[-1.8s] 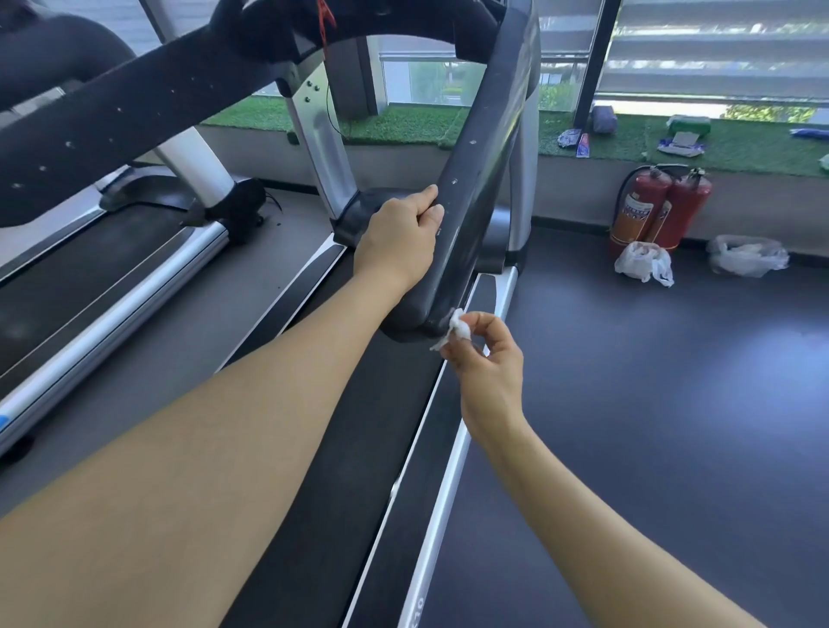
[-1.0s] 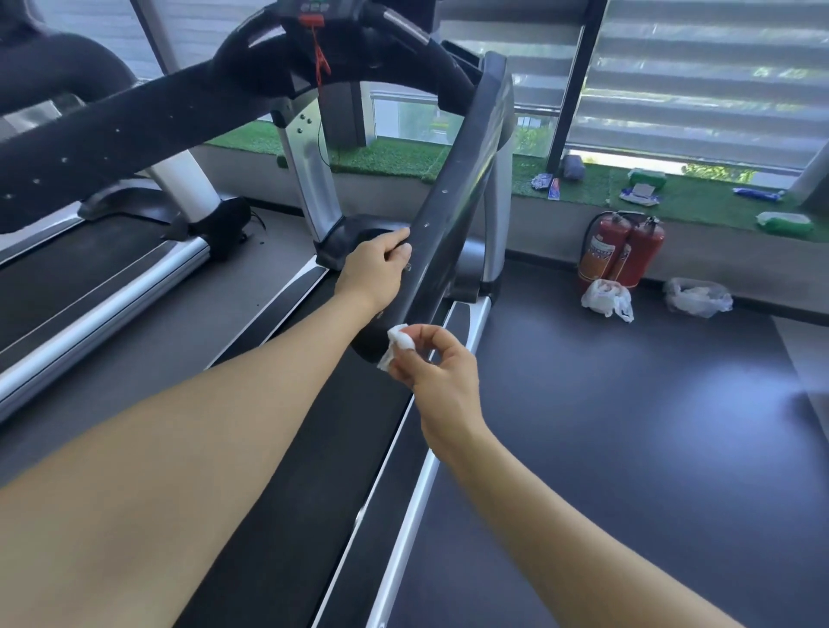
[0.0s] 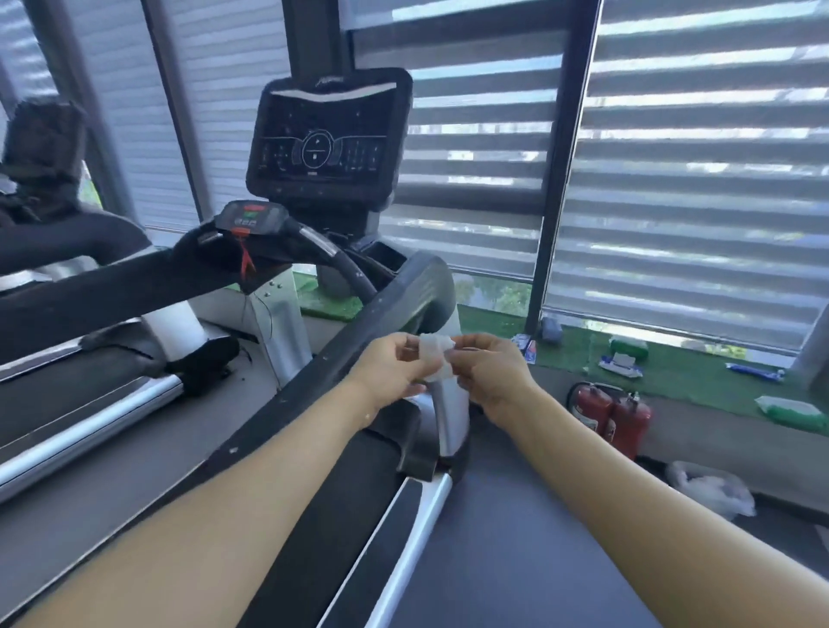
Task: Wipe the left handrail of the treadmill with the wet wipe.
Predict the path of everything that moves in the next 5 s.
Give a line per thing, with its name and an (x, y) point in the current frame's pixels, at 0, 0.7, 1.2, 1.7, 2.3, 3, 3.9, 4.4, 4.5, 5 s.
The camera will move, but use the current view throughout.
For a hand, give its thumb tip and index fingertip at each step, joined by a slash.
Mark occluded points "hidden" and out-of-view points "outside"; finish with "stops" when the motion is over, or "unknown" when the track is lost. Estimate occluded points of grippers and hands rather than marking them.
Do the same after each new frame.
small white wet wipe: (435, 354) (417, 247) (411, 260) (437, 257) (434, 258) (424, 266) (426, 265) (419, 269) (407, 274) (407, 270)
left hand: (444, 358)/(438, 351) (414, 243)/(410, 246) (406, 261)/(411, 258) (441, 253)/(434, 262) (435, 258)/(430, 260) (431, 269)/(420, 268) (432, 269)/(422, 273) (425, 275)/(416, 278) (417, 275)/(403, 284) (408, 271)/(405, 276)
right hand: (445, 361)/(447, 352) (452, 262)/(450, 259) (436, 248)/(430, 252) (428, 251)/(419, 254) stops

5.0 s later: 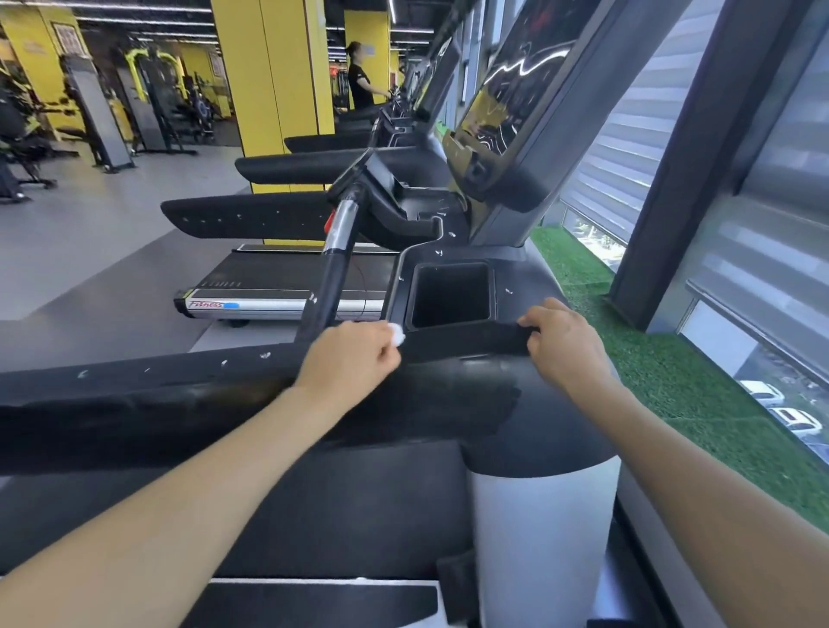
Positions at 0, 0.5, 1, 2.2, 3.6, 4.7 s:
small white wet wipe: (395, 335) (351, 356) (351, 361) (326, 350) (292, 340) (248, 367)
left hand: (385, 338)/(389, 343) (333, 375)/(347, 368) (329, 379)/(341, 375) (316, 358)/(322, 358) (272, 343)/(288, 341) (223, 361)/(241, 354)
right hand: (544, 329)/(523, 317) (416, 330)/(401, 344) (410, 323)/(393, 324) (408, 323)/(393, 325) (405, 325)/(391, 323) (346, 338)/(340, 349)

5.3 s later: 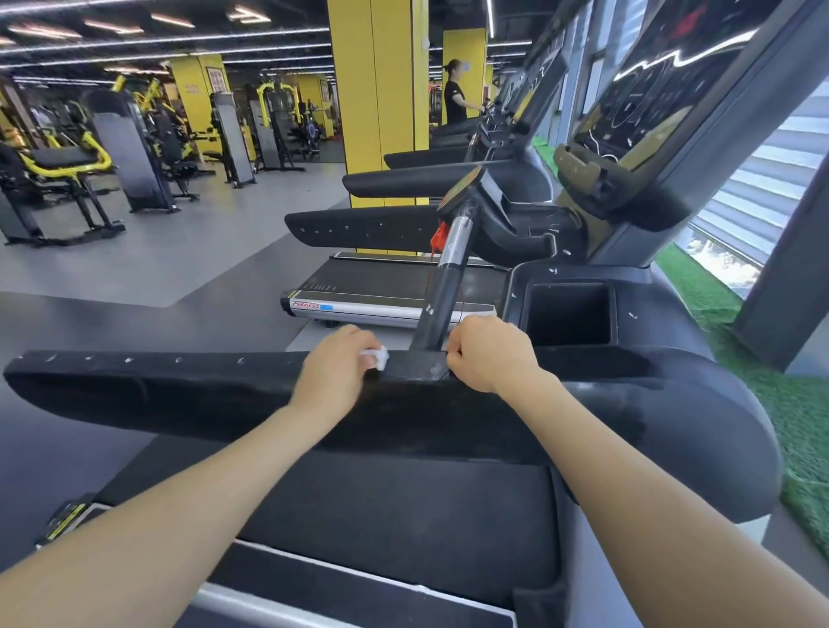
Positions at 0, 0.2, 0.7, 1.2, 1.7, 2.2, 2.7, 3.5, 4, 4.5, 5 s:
small white wet wipe: (378, 357) (419, 361) (404, 359) (398, 358) (372, 356) (314, 357) (287, 357) (274, 361) (272, 360) stops
left hand: (368, 347)/(376, 351) (406, 352)/(414, 350) (391, 352)/(401, 352) (389, 351)/(397, 351) (355, 353)/(370, 364) (297, 346)/(311, 354) (269, 347)/(282, 354) (253, 353)/(266, 356) (260, 354)/(273, 357) (246, 354)/(256, 362) (245, 359)/(256, 365)
right hand: (459, 347)/(459, 363) (459, 348)/(454, 360) (453, 343)/(449, 350) (456, 348)/(455, 355) (427, 352)/(423, 349) (381, 352)/(381, 347) (374, 356)/(372, 352) (326, 350)/(324, 349) stops

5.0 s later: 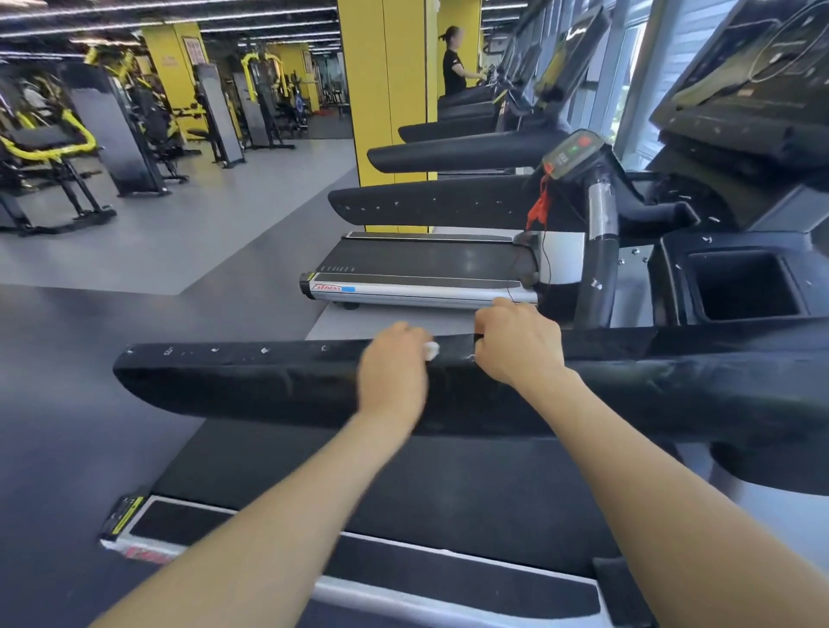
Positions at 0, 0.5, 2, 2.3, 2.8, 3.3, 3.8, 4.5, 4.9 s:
small white wet wipe: (431, 350) (380, 347) (393, 335) (431, 351) (434, 353) (362, 359) (280, 355) (262, 347) (300, 346)
left hand: (407, 345)/(415, 351) (359, 347)/(370, 349) (374, 340)/(387, 340) (416, 347)/(421, 352) (419, 353)/(429, 351) (335, 361)/(358, 355) (256, 355)/(279, 344) (241, 348)/(248, 361) (285, 339)/(300, 345)
right hand: (492, 331)/(483, 330) (490, 332)/(481, 329) (491, 337)/(482, 331) (492, 337)/(483, 331) (489, 338)/(484, 331) (414, 342)/(410, 334) (361, 339)/(361, 329) (357, 340)/(354, 341) (357, 337)/(352, 336)

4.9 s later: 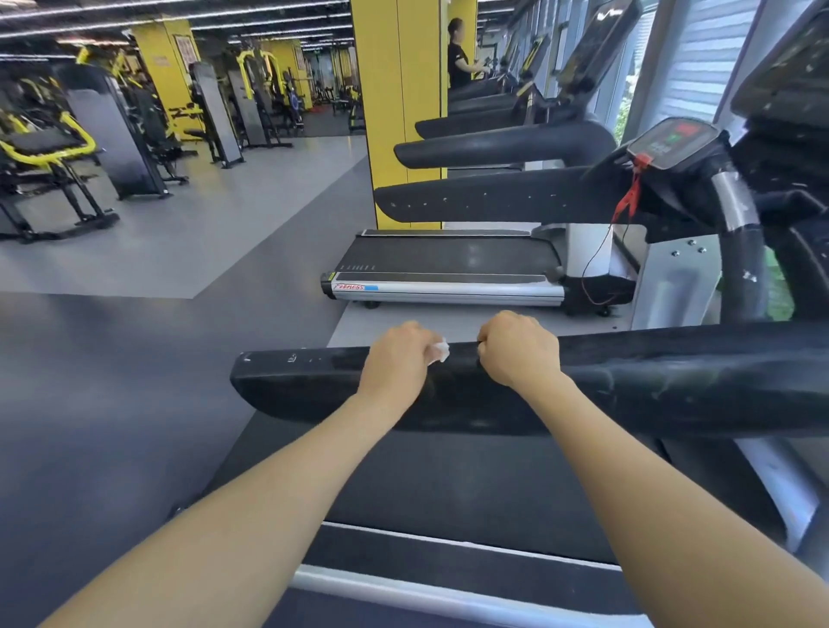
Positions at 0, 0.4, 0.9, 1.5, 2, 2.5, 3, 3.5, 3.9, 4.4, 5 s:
small white wet wipe: (440, 350) (424, 347) (412, 346) (428, 352) (321, 355) (287, 357) (279, 349) (285, 351) (323, 358) (302, 359) (251, 364)
left hand: (426, 343)/(436, 349) (406, 347)/(414, 361) (397, 348)/(401, 358) (408, 353)/(409, 367) (295, 358)/(305, 366) (263, 355)/(280, 365) (258, 350)/(269, 362) (266, 354)/(276, 365) (303, 356)/(319, 363) (283, 359)/(297, 367) (236, 371)/(246, 381)
right hand: (497, 338)/(485, 337) (496, 338)/(484, 339) (495, 338)/(484, 339) (498, 340)/(487, 340) (482, 345)/(477, 348) (411, 344)/(408, 344) (409, 343)/(407, 341) (407, 343)/(406, 342) (408, 345)/(406, 346) (380, 346)/(376, 348) (336, 352)/(338, 346)

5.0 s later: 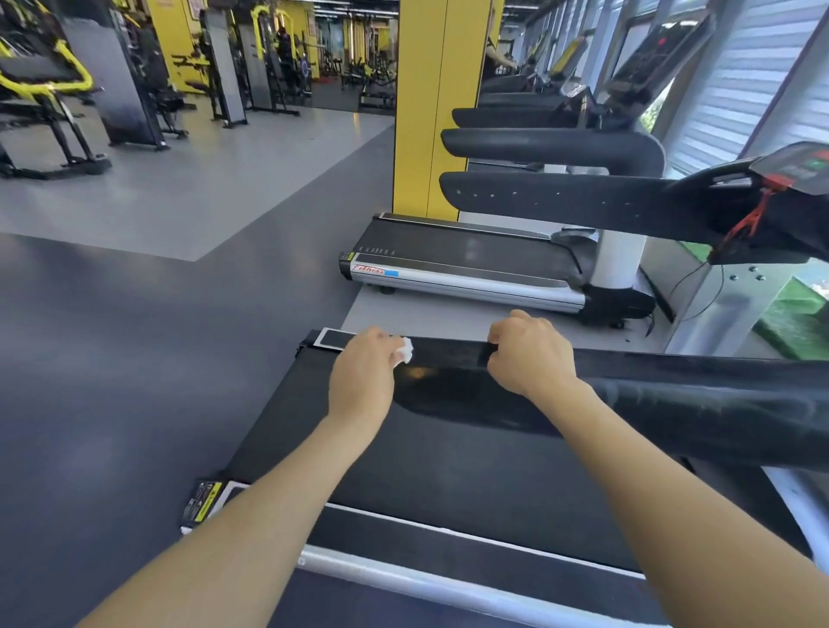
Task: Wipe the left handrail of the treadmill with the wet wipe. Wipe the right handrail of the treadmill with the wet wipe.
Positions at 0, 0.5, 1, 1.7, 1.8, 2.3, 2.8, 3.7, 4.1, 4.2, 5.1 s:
small white wet wipe: (404, 350) (409, 351) (403, 345) (391, 372) (407, 393) (380, 378) (340, 375) (210, 277) (295, 257) (321, 248) (563, 167)
left hand: (391, 357)/(395, 368) (388, 357)/(402, 363) (390, 349)/(406, 348) (384, 379)/(392, 358) (400, 396)/(411, 379) (371, 369)/(377, 362) (325, 370)/(332, 365) (211, 271)/(231, 266) (291, 253)/(292, 249) (321, 244)/(318, 240) (569, 168)/(570, 163)
right hand: (504, 348)/(496, 340) (502, 350)/(496, 344) (500, 355)/(496, 346) (499, 355)/(496, 345) (501, 356)/(497, 345) (484, 357)/(474, 347) (352, 361)/(350, 357) (212, 279)/(212, 272) (305, 258)/(305, 251) (332, 250)/(332, 244) (567, 162)/(568, 159)

